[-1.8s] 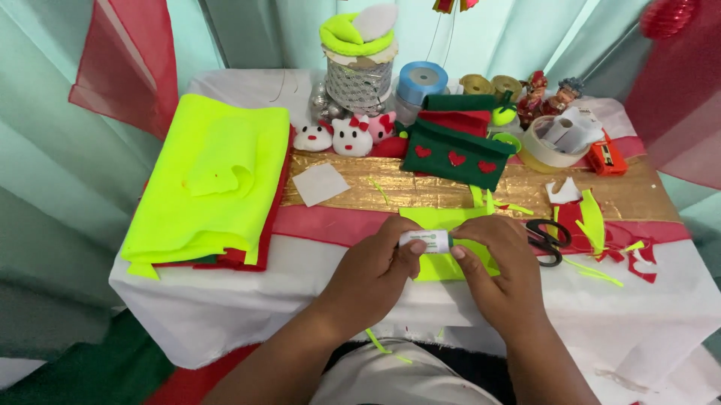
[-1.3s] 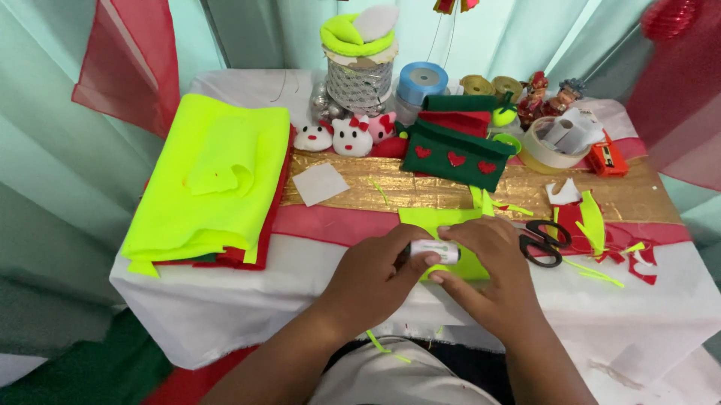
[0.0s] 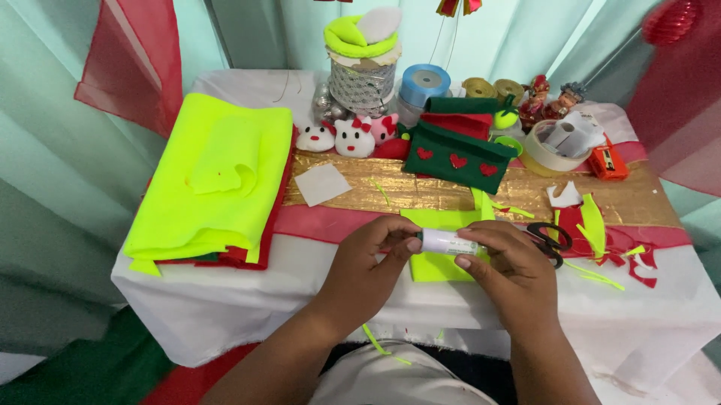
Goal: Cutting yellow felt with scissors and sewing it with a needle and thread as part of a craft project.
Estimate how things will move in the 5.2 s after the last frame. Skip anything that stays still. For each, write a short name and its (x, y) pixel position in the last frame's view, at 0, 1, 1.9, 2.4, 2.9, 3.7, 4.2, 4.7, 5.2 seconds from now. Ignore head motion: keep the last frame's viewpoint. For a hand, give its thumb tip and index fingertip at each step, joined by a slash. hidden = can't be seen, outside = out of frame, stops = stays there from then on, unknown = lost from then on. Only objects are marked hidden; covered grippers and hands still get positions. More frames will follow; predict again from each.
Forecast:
spool of white thread: (446, 242) (429, 240) (427, 247) (442, 248) (442, 254) (441, 252) (429, 232) (419, 254) (415, 225)
white paper spool label: (454, 245) (566, 202) stops
left hand: (418, 241)/(420, 235) (407, 234)/(412, 229) (409, 255)/(423, 237) (434, 261)/(429, 247) (440, 266)/(430, 250) (440, 270)/(432, 252) (424, 249)/(413, 233) (409, 242)/(420, 232) (404, 233)/(405, 222)
right hand: (458, 259)/(461, 235) (542, 252)/(538, 216) (436, 267)/(434, 240) (450, 267)/(451, 240) (459, 253)/(454, 245) (461, 255)/(457, 255) (461, 260)/(458, 264) (488, 243)/(485, 247) (532, 248)/(533, 246)

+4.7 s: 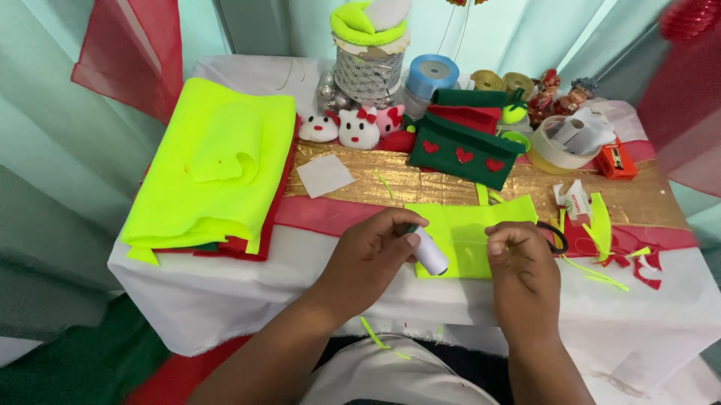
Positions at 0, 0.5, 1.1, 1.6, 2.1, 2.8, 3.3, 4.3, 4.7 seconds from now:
spool of white thread: (428, 251) (425, 221) (400, 211) (374, 198) stops
black-handled scissors: (552, 237) (552, 237) (552, 237) (552, 237) (552, 237) (551, 242) (597, 229) (469, 302) (560, 250)
sewing needle: hidden (522, 247) (546, 247) hidden hidden hidden hidden hidden hidden
left hand: (415, 238)/(426, 228) (410, 228)/(411, 218) (391, 214)/(401, 194) (415, 237)/(427, 220) (457, 264)/(472, 235) (437, 245)/(441, 252) (437, 241)/(443, 248) (440, 248)/(446, 256) (439, 248)/(444, 256)
right hand: (495, 241)/(491, 245) (540, 247)/(542, 246) (563, 248)/(570, 254) (518, 249)/(515, 253) (486, 259)/(480, 260) (535, 259)/(544, 229) (610, 241)/(627, 199) (465, 327)/(463, 297) (540, 262)/(571, 224)

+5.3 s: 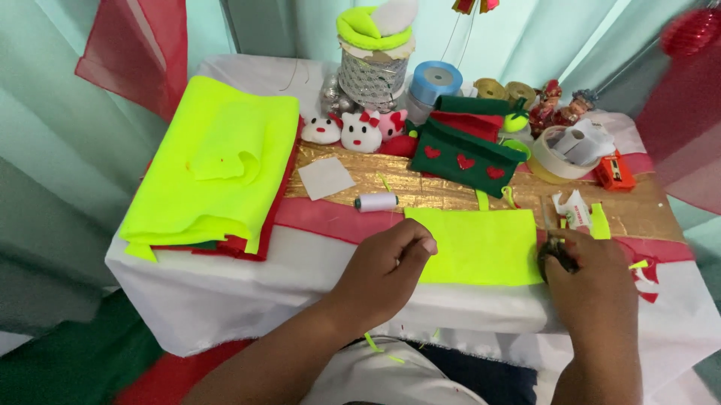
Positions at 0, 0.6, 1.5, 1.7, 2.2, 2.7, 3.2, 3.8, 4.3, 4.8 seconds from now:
black-handled scissors: (552, 244) (544, 261) (569, 244) stops
small neon yellow felt rectangle: (474, 246) (474, 246) (583, 224) (523, 229) (461, 221) (431, 199) stops
sewing needle: hidden hidden (457, 269) (457, 269) (457, 269) (457, 269) (456, 268) (457, 265) (457, 261) (471, 279)
left hand: (431, 244)/(430, 257) (436, 252)/(435, 264) (422, 239)/(423, 256) (432, 245)/(428, 263) (438, 249)/(435, 265) (438, 248)/(434, 265) (438, 254)/(436, 266) (441, 249)/(442, 264) (443, 256)/(444, 266) (446, 255)/(450, 259)
right hand: (550, 260)/(551, 230) (510, 257)/(521, 246) (618, 247)/(640, 244) (512, 269)/(508, 264) (483, 264)/(473, 237) (483, 254)/(462, 245) (463, 265)/(458, 264) (461, 266)/(473, 241) (462, 266)/(471, 236) (472, 263)/(487, 233)

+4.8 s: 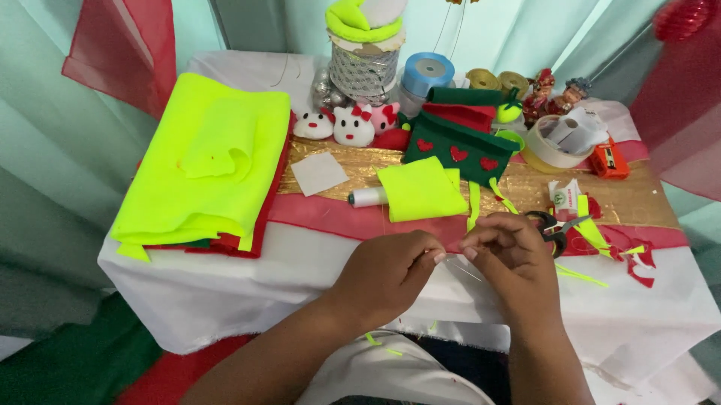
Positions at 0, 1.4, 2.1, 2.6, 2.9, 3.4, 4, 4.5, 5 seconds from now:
sewing needle: (462, 268) (463, 283) (467, 292) (469, 294) (468, 294) (468, 290) (473, 294) (468, 262) (472, 245)
left hand: (437, 245)/(441, 250) (441, 261)/(439, 272) (441, 262)/(442, 273) (444, 268)/(446, 272) (444, 267)/(446, 274) (442, 268)/(446, 270) (447, 268)/(444, 277) (418, 225)/(421, 239) (410, 211)/(411, 227)
right hand: (465, 252)/(478, 222) (607, 218)/(630, 172) (445, 281)/(434, 270) (459, 274)/(454, 274) (458, 276)/(447, 271) (451, 281)/(445, 273) (461, 276)/(453, 276) (471, 270)/(469, 273) (471, 252)/(464, 257)

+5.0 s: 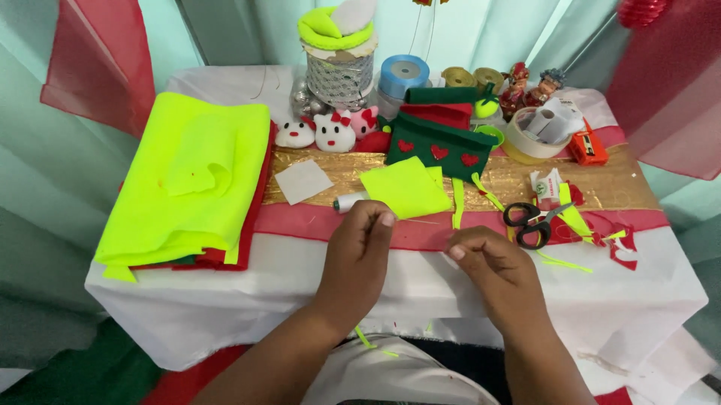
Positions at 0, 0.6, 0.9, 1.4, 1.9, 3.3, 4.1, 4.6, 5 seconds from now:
sewing needle: (453, 242) (456, 222) (455, 239) (458, 242) (450, 236) hidden hidden hidden hidden
left hand: (390, 214)/(393, 229) (426, 214)/(434, 226) (423, 222)/(435, 227) (414, 217)/(426, 225) (440, 236)/(442, 234) (433, 235)/(440, 239) (415, 226)/(423, 222) (416, 228)/(422, 216) (425, 236)/(428, 238)
right hand: (455, 249)/(449, 254) (434, 232)/(438, 215) (431, 238)/(433, 224) (440, 239)/(439, 243) (440, 241)/(438, 241) (436, 254)/(449, 220) (445, 241)/(455, 208) (424, 244)/(425, 236) (423, 247)/(427, 236)

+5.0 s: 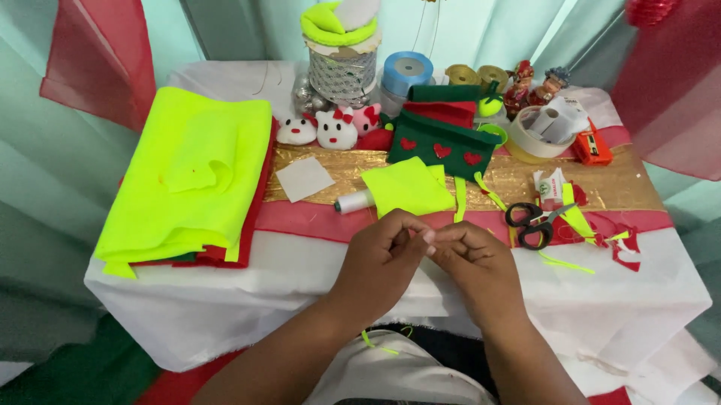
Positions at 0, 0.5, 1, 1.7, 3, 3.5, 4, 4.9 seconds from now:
white paper spool label: (550, 188) (550, 188) (550, 188) (495, 174) (526, 163) stops
black-handled scissors: (537, 222) (537, 222) (523, 221) (519, 212) (631, 241) (458, 211) (451, 219) (451, 219)
left hand: (427, 234)/(430, 236) (428, 231)/(425, 242) (428, 239)/(430, 246) (430, 243)/(430, 247) stops
right hand: (425, 245)/(428, 234) (569, 219)/(589, 186) (512, 228)/(517, 215) (553, 217)/(560, 212) (679, 256)/(671, 249) (478, 237)/(469, 222) (492, 234)/(477, 212) (611, 227)/(625, 208)

